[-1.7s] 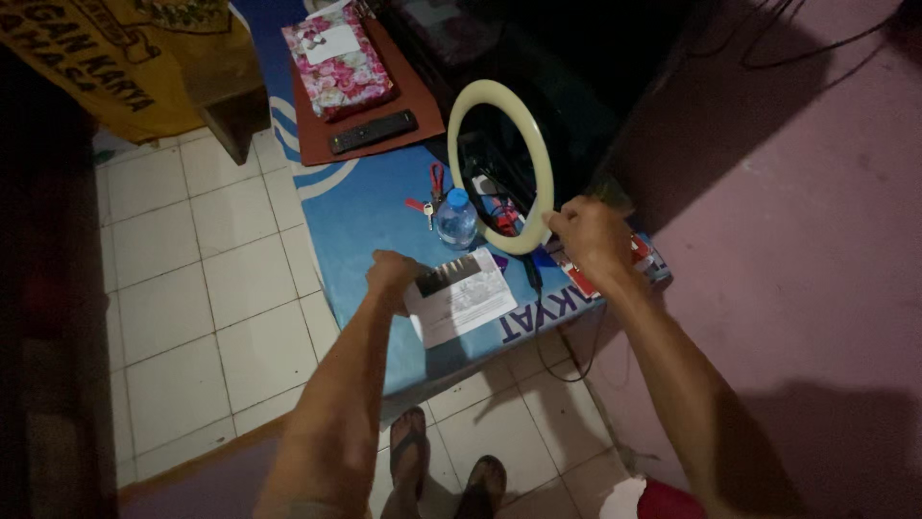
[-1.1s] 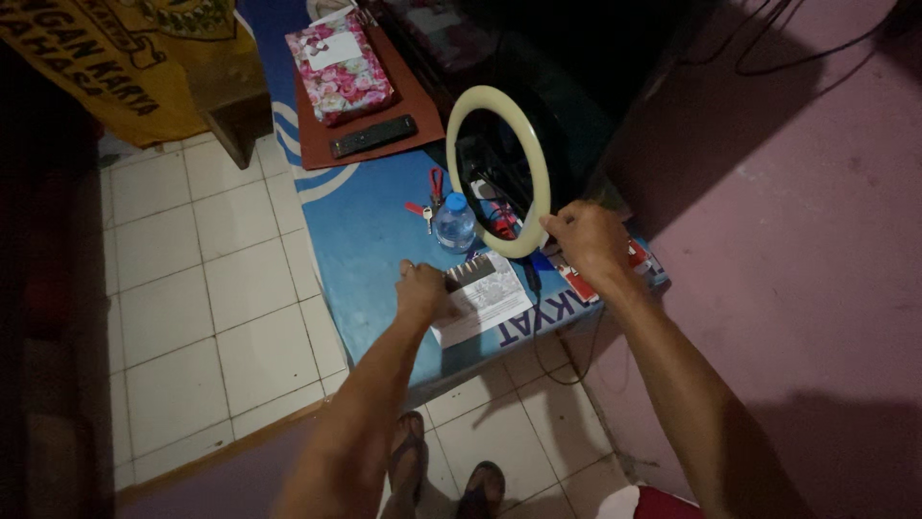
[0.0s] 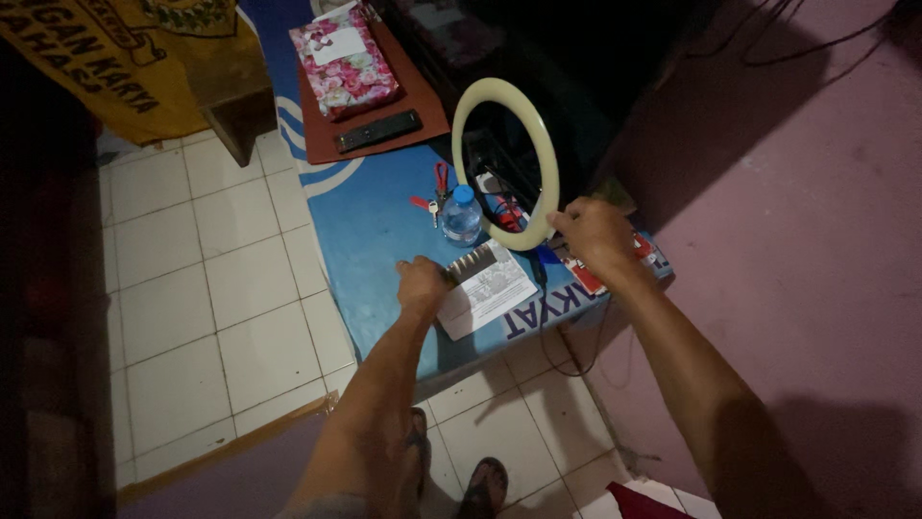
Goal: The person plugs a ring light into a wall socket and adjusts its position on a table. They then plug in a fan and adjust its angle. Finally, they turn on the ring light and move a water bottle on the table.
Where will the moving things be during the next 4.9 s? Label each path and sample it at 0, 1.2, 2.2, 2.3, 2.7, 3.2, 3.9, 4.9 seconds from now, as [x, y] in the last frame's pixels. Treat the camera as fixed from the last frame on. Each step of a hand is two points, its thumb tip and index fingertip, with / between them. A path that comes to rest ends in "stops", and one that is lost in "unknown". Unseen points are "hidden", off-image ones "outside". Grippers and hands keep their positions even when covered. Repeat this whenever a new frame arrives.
white printed paper leaflet: [484, 290] [479, 285] [489, 285] [492, 284] [495, 288] [495, 268] [480, 278] [465, 281]
left hand: [448, 275]/[427, 267] [423, 251]/[404, 243] [468, 284]/[446, 260] [474, 296]/[451, 267] [478, 296]/[466, 269] [471, 284]/[478, 250] [469, 288]/[470, 273] [487, 303]/[497, 278]
right hand: [551, 216]/[564, 226] [560, 230]/[571, 239] [541, 195]/[557, 206] stops

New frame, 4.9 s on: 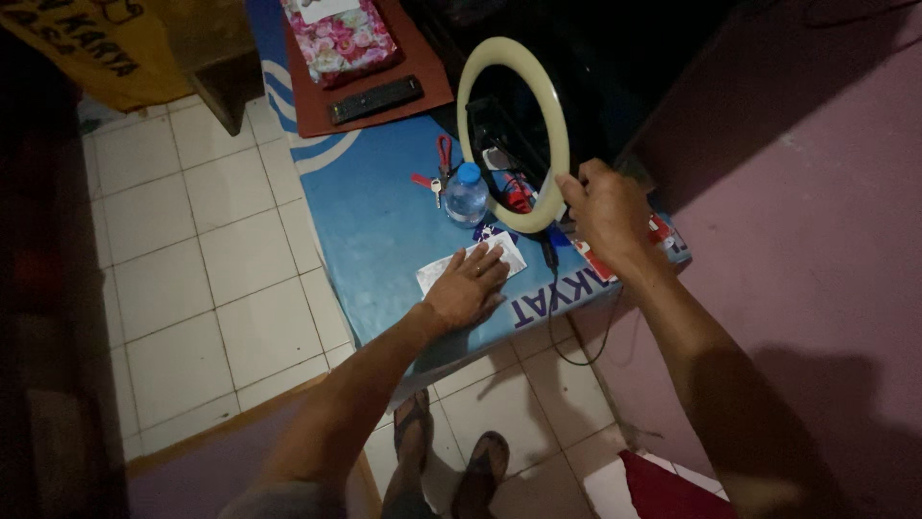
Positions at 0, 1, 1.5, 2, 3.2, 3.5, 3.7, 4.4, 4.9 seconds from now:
white printed paper leaflet: [471, 265] [461, 263] [461, 263] [467, 258] [489, 238] [491, 235] [490, 235] [488, 254] [488, 254]
left hand: [494, 289]/[505, 262] [491, 265]/[491, 239] [491, 273]/[499, 247] [469, 287]/[491, 252] [500, 258]/[496, 236] [491, 261]/[482, 235] [482, 245]/[469, 225] [444, 152]/[429, 134] outside
right hand: [560, 174]/[572, 188] [560, 177]/[574, 194] [562, 179]/[573, 191] [561, 179]/[574, 194] [567, 192]/[589, 208] [564, 189]/[587, 211] [561, 182]/[589, 204] [597, 159]/[612, 164] outside

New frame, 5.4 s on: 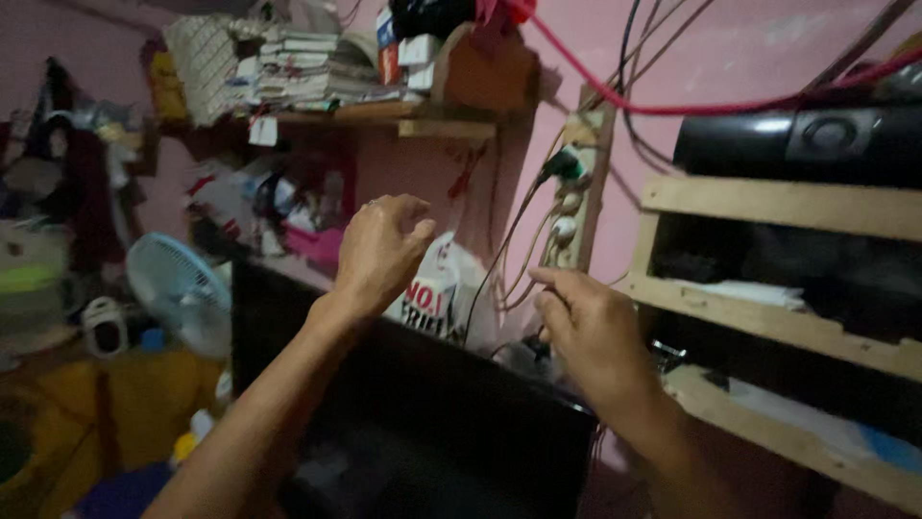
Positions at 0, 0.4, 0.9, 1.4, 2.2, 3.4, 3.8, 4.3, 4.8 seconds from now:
left hand: [428, 224]/[423, 211] [499, 174]/[499, 167] [554, 170]/[551, 162] [534, 165]/[529, 163] [545, 155]/[546, 156] [565, 182]/[558, 168] [550, 165]/[547, 157] [572, 178]/[546, 151] [487, 320]/[483, 334]
right hand: [541, 299]/[537, 276] [611, 225]/[603, 207] [607, 220]/[593, 208] [602, 219]/[590, 208] [605, 220]/[595, 210] [605, 231]/[595, 217] [605, 228]/[595, 215] [597, 238]/[592, 227] [578, 335]/[582, 345]

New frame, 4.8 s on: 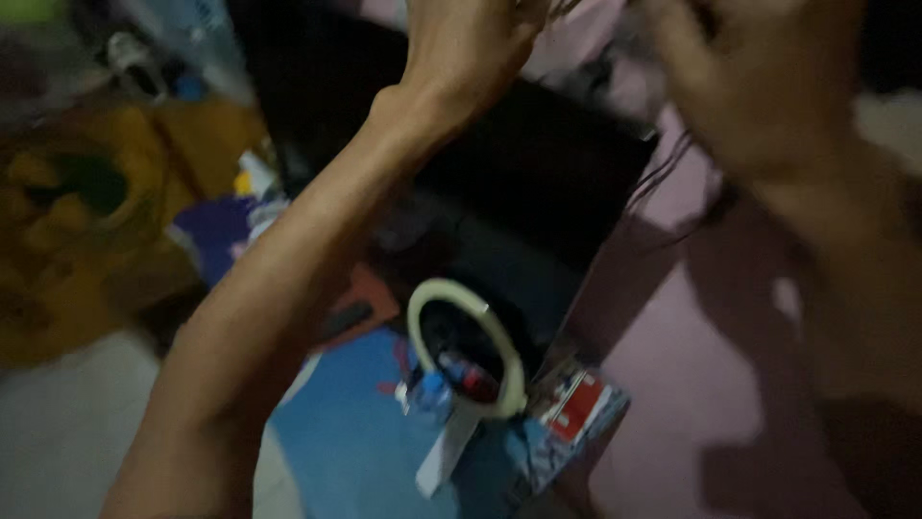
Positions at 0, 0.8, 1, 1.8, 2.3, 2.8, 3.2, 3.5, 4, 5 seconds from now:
black inline cable switch: hidden [552, 472] [552, 472] [514, 423] [510, 420] [515, 418] [514, 419] [516, 421] [516, 425] [518, 433]
left hand: [529, 3]/[521, 30] [497, 261]/[486, 257] [510, 286]/[499, 277] [508, 362]/[501, 354] [518, 362]/[513, 353] [518, 353]/[510, 344] [518, 354]/[511, 344] [517, 351]/[513, 340] [518, 336]/[509, 330] [517, 335]/[508, 326]
right hand: [669, 4]/[670, 28] [642, 282]/[635, 264] [640, 320]/[635, 302] [518, 423]/[524, 423] [505, 431]/[519, 423] [521, 436]/[527, 428] [527, 440]/[525, 437] [525, 436]/[525, 431] [523, 437]/[530, 439] [521, 446]/[521, 429]

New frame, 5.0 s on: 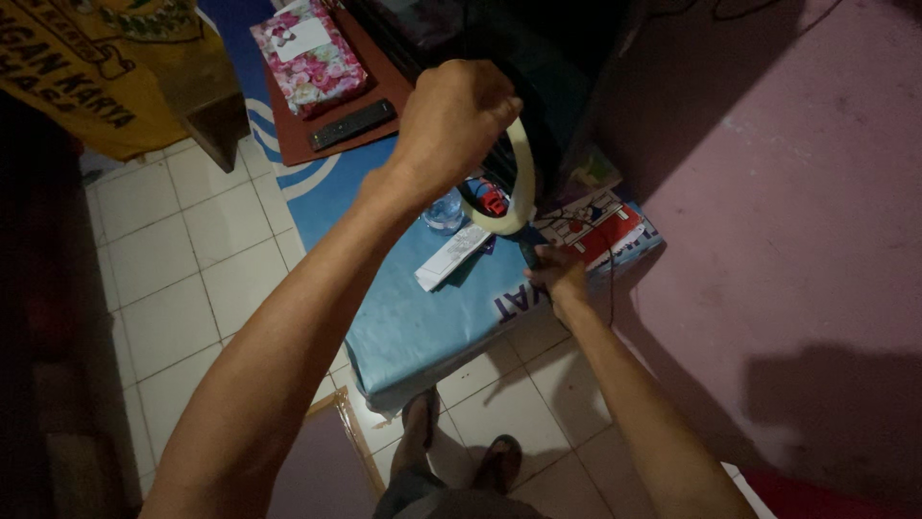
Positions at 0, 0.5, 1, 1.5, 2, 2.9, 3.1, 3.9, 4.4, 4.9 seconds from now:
left hand: [512, 102]/[507, 94] [522, 102]/[512, 97] [514, 99]/[505, 87] [514, 101]/[502, 96] [512, 100]/[501, 92] [507, 102]/[500, 94] [503, 98]/[495, 84] [492, 89]/[486, 80] [507, 49]/[492, 38] outside
right hand: [529, 267]/[533, 252] [530, 262]/[531, 257] [531, 253]/[527, 255] [525, 260]/[524, 256] [528, 260]/[526, 257] [530, 244]/[529, 254] [522, 244]/[523, 251] [529, 245]/[524, 249] [523, 254]/[526, 254] [543, 161]/[532, 145]

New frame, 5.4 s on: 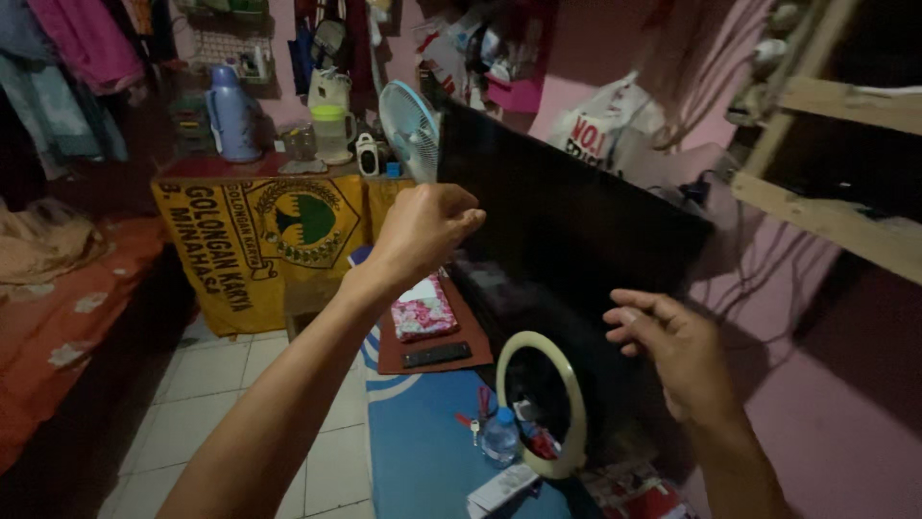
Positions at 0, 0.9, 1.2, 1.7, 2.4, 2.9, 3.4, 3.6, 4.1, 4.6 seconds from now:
cream ring light: [542, 405] [542, 405] [542, 405] [542, 405] [537, 388] [526, 376] [524, 369] [524, 368] [473, 301] hidden
left hand: [479, 213]/[472, 203] [273, 151]/[285, 153] [341, 164]/[349, 159] [462, 220]/[471, 222] [499, 247]/[510, 251] [514, 290]/[523, 289] [530, 346]/[533, 342] [529, 344]/[532, 342] [524, 201]/[534, 197] [524, 68]/[536, 69]
right hand: [626, 309]/[614, 293] [403, 181]/[408, 172] [437, 185]/[445, 178] [524, 300]/[540, 296] [568, 369]/[575, 362] [562, 366]/[564, 354] [565, 363]/[565, 344] [568, 367]/[569, 349] [544, 239]/[556, 217] [591, 123]/[608, 107]

